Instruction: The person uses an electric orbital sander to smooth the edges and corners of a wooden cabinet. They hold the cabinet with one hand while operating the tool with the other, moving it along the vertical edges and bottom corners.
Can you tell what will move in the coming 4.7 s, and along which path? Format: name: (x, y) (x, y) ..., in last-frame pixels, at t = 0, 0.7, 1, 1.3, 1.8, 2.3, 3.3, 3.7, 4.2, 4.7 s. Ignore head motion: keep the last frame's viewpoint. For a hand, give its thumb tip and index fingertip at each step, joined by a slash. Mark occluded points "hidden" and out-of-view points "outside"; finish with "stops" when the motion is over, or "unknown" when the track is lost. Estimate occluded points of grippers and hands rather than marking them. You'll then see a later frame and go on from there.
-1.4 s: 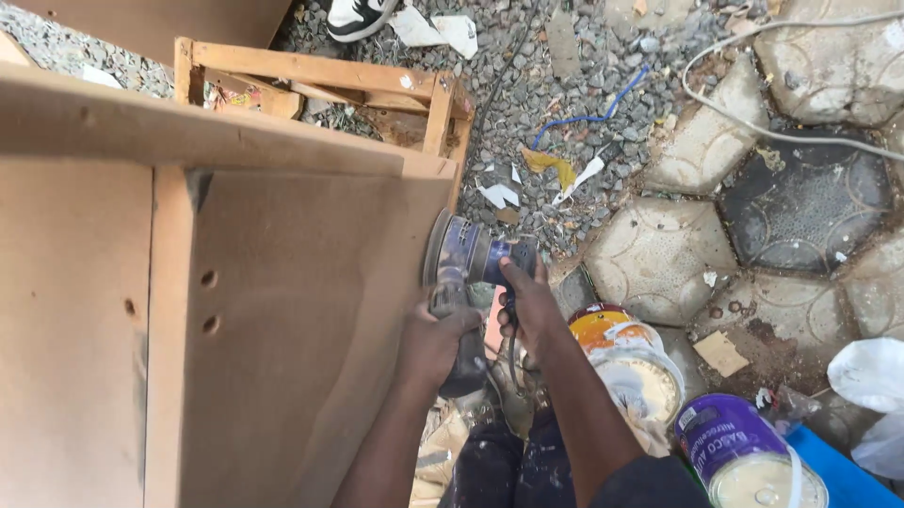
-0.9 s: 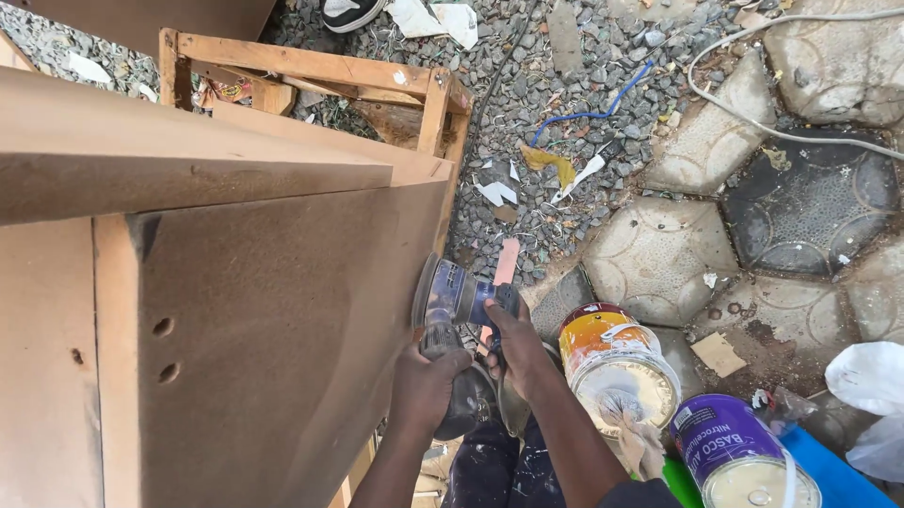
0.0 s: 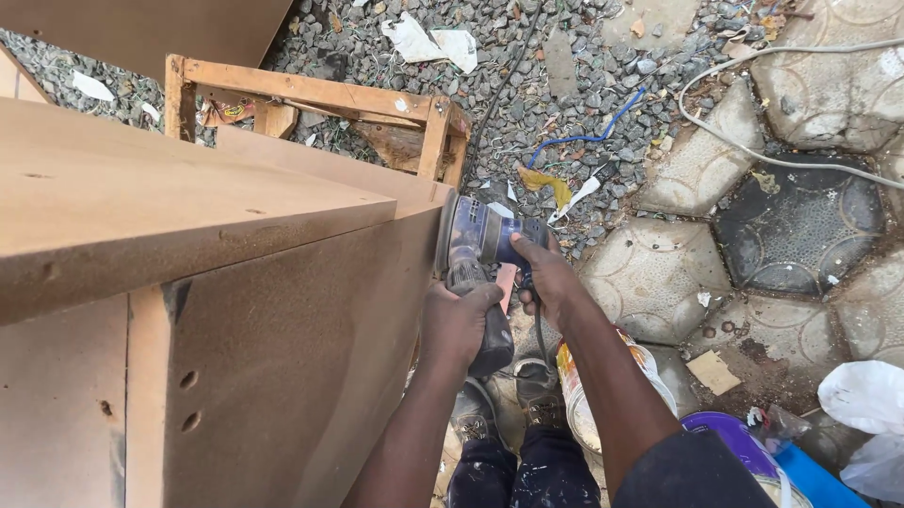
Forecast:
blue electric orbital sander: (482, 240) (478, 226) (462, 276) (476, 230) (462, 283) (467, 267) (456, 300) (470, 260) stops
left hand: (506, 292)/(474, 292) (498, 280)/(469, 278) (473, 333)/(459, 324) (497, 285)/(465, 278) (480, 345)/(465, 341) (482, 331)/(464, 327) (458, 375)/(455, 380) (487, 334)/(475, 341) (491, 329)/(488, 339) (489, 322)/(490, 335)
right hand: (514, 237)/(530, 233) (514, 229)/(530, 226) (495, 281)/(523, 277) (510, 230)/(532, 224) (490, 283)/(521, 275) (501, 266)/(532, 256) (488, 309)/(518, 287) (496, 263)/(532, 251) (504, 256)/(536, 242) (501, 251)/(534, 241)

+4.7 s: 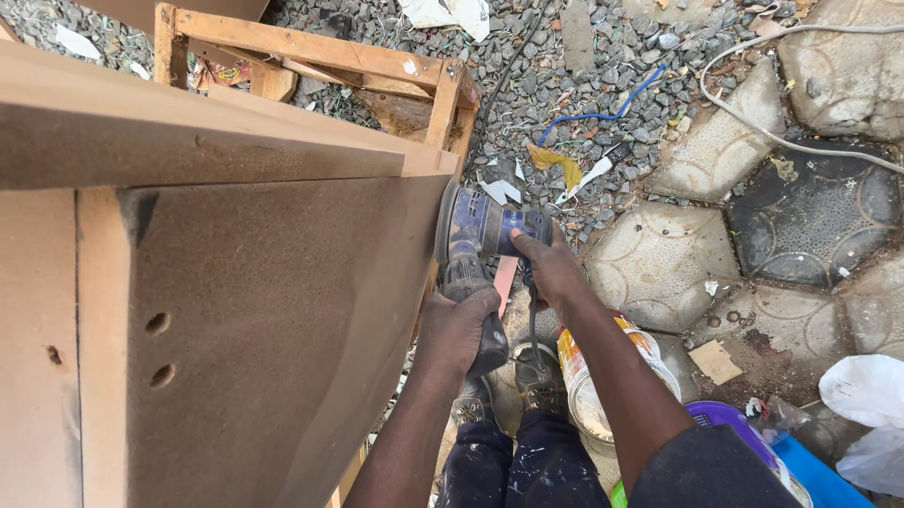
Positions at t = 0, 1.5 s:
blue electric orbital sander: (482, 233) (466, 269)
left hand: (496, 300)/(496, 314) (481, 346)/(490, 337)
right hand: (510, 227)/(543, 219) (501, 271)/(517, 257)

